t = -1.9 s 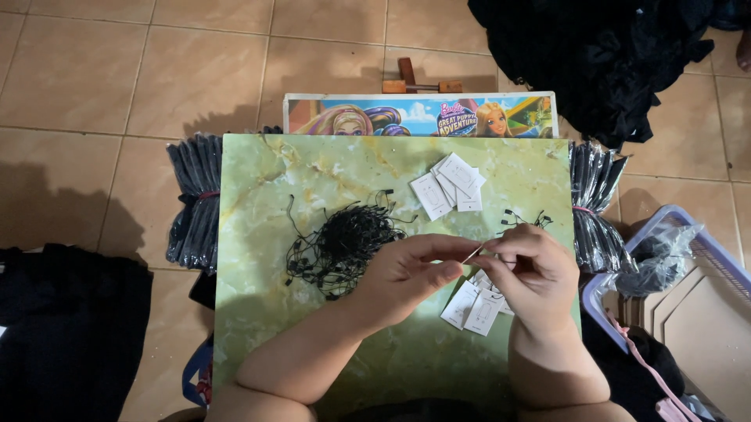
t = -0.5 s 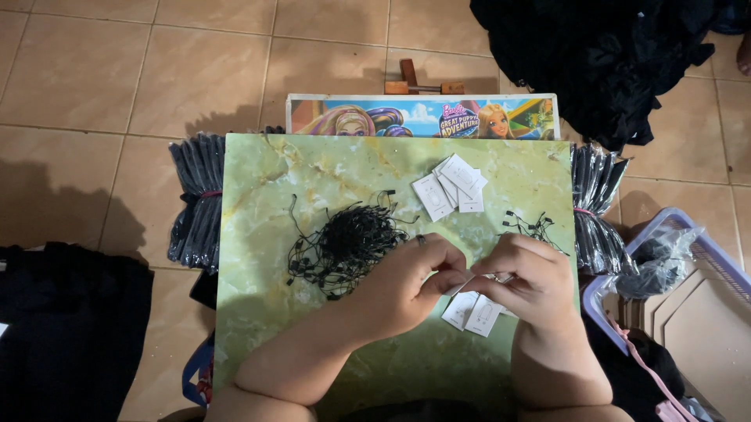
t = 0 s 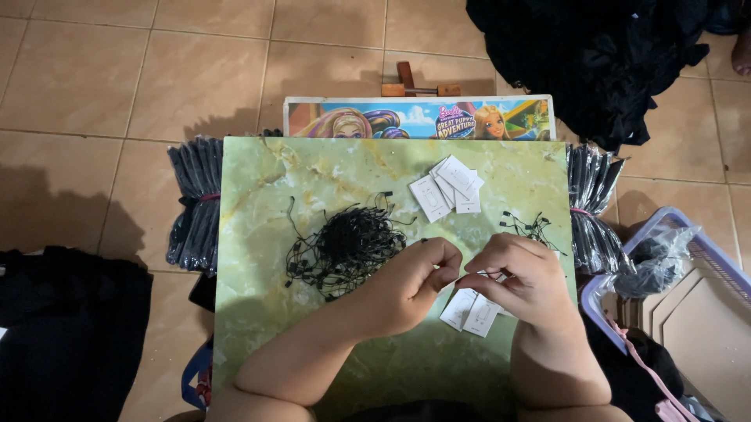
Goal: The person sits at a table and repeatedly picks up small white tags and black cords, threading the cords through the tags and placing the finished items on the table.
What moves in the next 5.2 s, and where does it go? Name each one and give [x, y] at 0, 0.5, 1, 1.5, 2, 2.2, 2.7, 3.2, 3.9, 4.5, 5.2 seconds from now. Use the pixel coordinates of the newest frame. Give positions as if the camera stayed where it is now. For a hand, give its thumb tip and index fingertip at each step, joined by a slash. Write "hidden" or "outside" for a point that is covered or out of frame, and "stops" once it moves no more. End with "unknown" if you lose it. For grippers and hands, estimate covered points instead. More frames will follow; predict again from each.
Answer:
tangled bunch of black cords: [350, 241] [350, 241] [350, 241] [350, 241] [350, 241] [350, 241] [350, 241] [350, 241] [341, 261] [329, 223] [309, 214]
white paper tag: [462, 280] [464, 281] [462, 280] [450, 256] [465, 260] [458, 256] [455, 256] [492, 297] hidden hidden hidden
black tag cord: [481, 274] [448, 289] [448, 264] [449, 248] [489, 231] [490, 234] [494, 240] [526, 269] hidden hidden hidden
white paper tag: hidden hidden hidden hidden hidden hidden hidden hidden hidden [472, 188] [416, 224]
left hand: [450, 272]/[452, 280] [460, 273]/[465, 265] [432, 244]/[436, 253] [444, 245]/[441, 244] [481, 277]/[488, 226] [468, 263]/[480, 233] [454, 263]/[466, 244] [487, 309]/[500, 281] [388, 265]/[380, 213] [309, 197]/[315, 190] [412, 239]/[416, 197]
right hand: [457, 277]/[465, 270] [463, 276]/[476, 273] [454, 287]/[472, 285] [445, 267]/[439, 255] [479, 239]/[475, 254] [478, 242]/[476, 257] [514, 230]/[509, 240] [544, 249]/[540, 250] [464, 250]/[468, 229] [462, 201]/[478, 181] [432, 221]/[431, 207]

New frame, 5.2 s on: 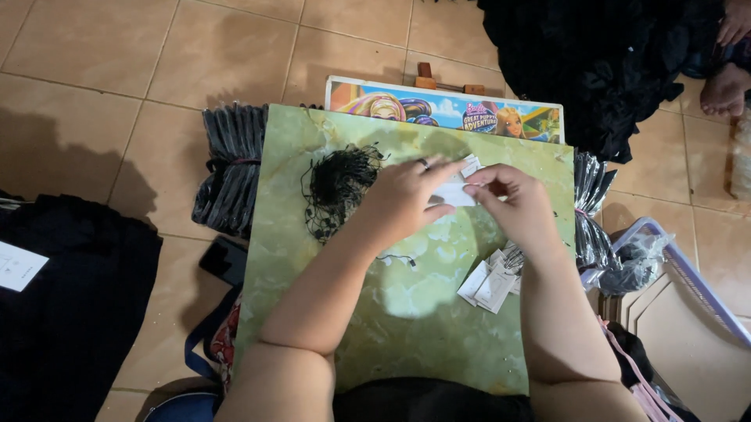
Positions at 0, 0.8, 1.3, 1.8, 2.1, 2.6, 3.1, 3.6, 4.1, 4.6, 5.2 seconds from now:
white paper tag: [455, 193] [405, 164] [423, 156] [457, 181] [456, 169] [466, 179] [473, 187] [470, 166] [503, 179] [513, 181] [502, 192]
black tag cord: hidden hidden hidden [482, 194] [511, 184] [483, 191] [479, 193] [496, 184] [489, 202] [490, 205] [494, 207]
left hand: [453, 205]/[462, 166] [434, 158]/[426, 151] [437, 169]/[430, 173] [471, 204]/[459, 195] [465, 187]/[457, 184] [474, 198]/[471, 197] [473, 198]/[476, 194] [469, 180]/[471, 185] [480, 196]/[496, 186] [490, 203]/[506, 185] [484, 190]/[502, 196]
right hand: [469, 193]/[469, 180] [412, 205]/[417, 201] [426, 205]/[430, 201] [493, 198]/[493, 186] [560, 191]/[548, 185] [510, 185]/[499, 163] [476, 194]/[471, 192] [491, 188]/[493, 186] [497, 205]/[496, 207] [491, 205]/[493, 207] [493, 205]/[499, 203]

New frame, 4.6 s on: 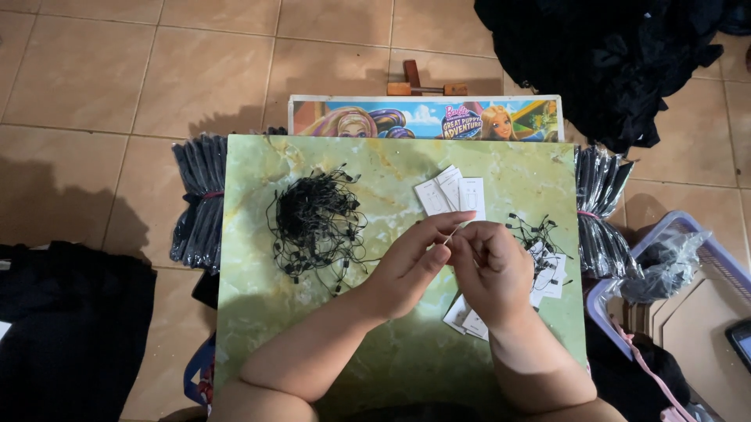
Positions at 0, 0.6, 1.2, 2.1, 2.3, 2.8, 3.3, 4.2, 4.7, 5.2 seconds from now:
white paper tag: [452, 236] [443, 246] [440, 261] [467, 275] [494, 304] [487, 358] stops
black tag cord: [459, 239] [458, 245] [446, 238] [507, 263] [529, 281] hidden hidden hidden hidden hidden
white paper tag: hidden hidden hidden hidden hidden hidden [471, 196] [340, 192] [371, 219] [424, 231]
black tag cord: hidden hidden hidden hidden hidden hidden [310, 330] [343, 304] [382, 289] [460, 263]
left hand: [446, 247]/[469, 219] [440, 231]/[465, 233] [439, 243]/[439, 236] [468, 283]/[477, 273] [484, 326]/[505, 297] [476, 290]/[479, 257] [347, 219]/[340, 191] [340, 198]/[337, 186] [391, 232]/[398, 205] [454, 267]/[451, 236]
right hand: [461, 238]/[462, 241] [458, 242]/[462, 241] [447, 255]/[443, 244] [531, 250]/[533, 270] [547, 268]/[544, 275] [475, 220]/[497, 215] [469, 218]/[488, 210] [394, 299]/[392, 286] [411, 275]/[410, 269] [463, 258]/[465, 249]

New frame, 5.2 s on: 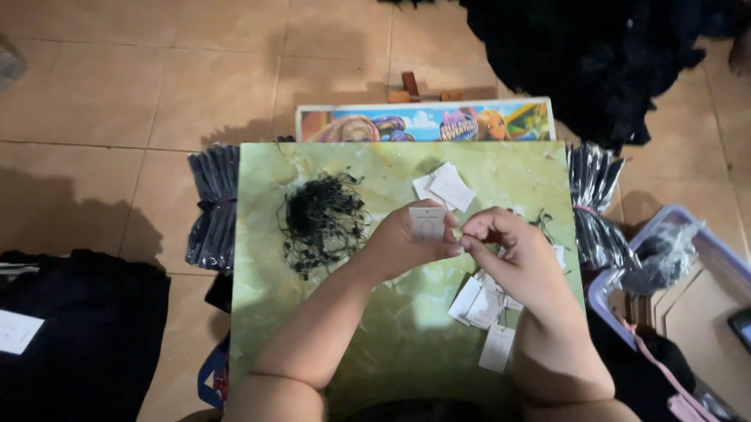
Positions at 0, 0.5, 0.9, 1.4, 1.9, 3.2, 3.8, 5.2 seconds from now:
white paper tag: [427, 223] [413, 212] [392, 202] [435, 236] [423, 222] [451, 233] [447, 247] [488, 282]
black tag cord: [460, 240] [481, 205] [483, 193] [457, 218] [456, 211] [483, 217] [453, 225] [507, 261]
left hand: [457, 255]/[452, 226] [457, 229]/[445, 215] [429, 209]/[420, 207] [455, 238]/[458, 228] [454, 225]/[450, 208] [444, 224]/[466, 218] [448, 228]/[445, 229] [474, 298]/[486, 271]
right hand: [465, 245]/[465, 236] [512, 219]/[506, 212] [544, 200]/[534, 198] [459, 224]/[436, 208] [458, 220]/[454, 221] [465, 223]/[466, 222] [448, 244]/[447, 243] [512, 241]/[522, 230]

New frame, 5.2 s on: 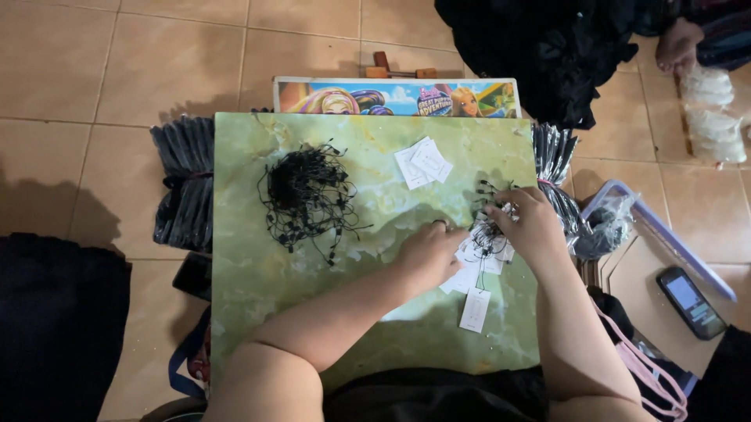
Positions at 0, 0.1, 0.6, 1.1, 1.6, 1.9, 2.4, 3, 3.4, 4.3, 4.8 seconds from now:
tangled bunch of black cords: [307, 191] [307, 191] [307, 191] [307, 191] [307, 191] [309, 195] [375, 244] [357, 246] [314, 202] [303, 192] [303, 192]
white paper tag: hidden hidden [437, 170] [380, 171] [378, 180] [386, 178] [415, 196] [386, 234] [318, 160] [484, 187] [484, 205]
black tag cord: hidden hidden hidden hidden [380, 231] [391, 224] [428, 220] [440, 218] [530, 205] [489, 195] [494, 202]
left hand: [456, 264]/[466, 238] [462, 250]/[463, 220] [357, 159]/[342, 124] [381, 178]/[374, 178] [379, 171]/[403, 155] [385, 164]/[410, 151] [430, 239]/[436, 174] [388, 242]/[406, 218] [335, 184]/[329, 143] [471, 195]/[494, 179] [483, 205]/[501, 189]
right hand: [490, 208]/[498, 198] [470, 198]/[477, 187] [450, 182]/[461, 176] [392, 210]/[389, 206] [388, 239]/[389, 231] [430, 225]/[414, 235] [448, 210]/[439, 211] [472, 196]/[465, 196] [540, 213]/[533, 204] [482, 201]/[483, 203] [486, 207]/[498, 207]

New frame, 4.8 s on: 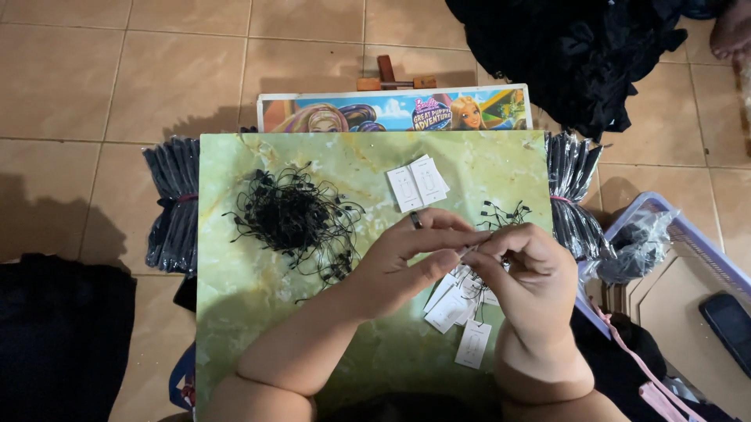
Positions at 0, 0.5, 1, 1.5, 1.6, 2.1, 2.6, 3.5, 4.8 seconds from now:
white paper tag: [462, 253] [440, 276] [444, 251] [462, 257] [458, 264] [478, 283] [446, 287] stops
black tag cord: [476, 247] [468, 259] [448, 234] [495, 225] [499, 241] [497, 261] hidden hidden hidden
white paper tag: hidden hidden hidden hidden hidden hidden hidden [364, 188] [414, 223]
left hand: [455, 259]/[481, 236] [462, 254]/[471, 248] [439, 228]/[447, 225] [457, 264]/[470, 238] [452, 267]/[478, 236] [459, 292]/[472, 278] [437, 255]/[409, 222] [362, 204]/[354, 201] [447, 247]/[436, 241]
right hand: [467, 252]/[481, 254] [456, 259]/[471, 252] [445, 244]/[442, 248] [489, 233]/[485, 243] [519, 236]/[511, 243] [497, 264]/[500, 263] [440, 200]/[459, 193] [380, 244]/[379, 243] [477, 226]/[480, 223]

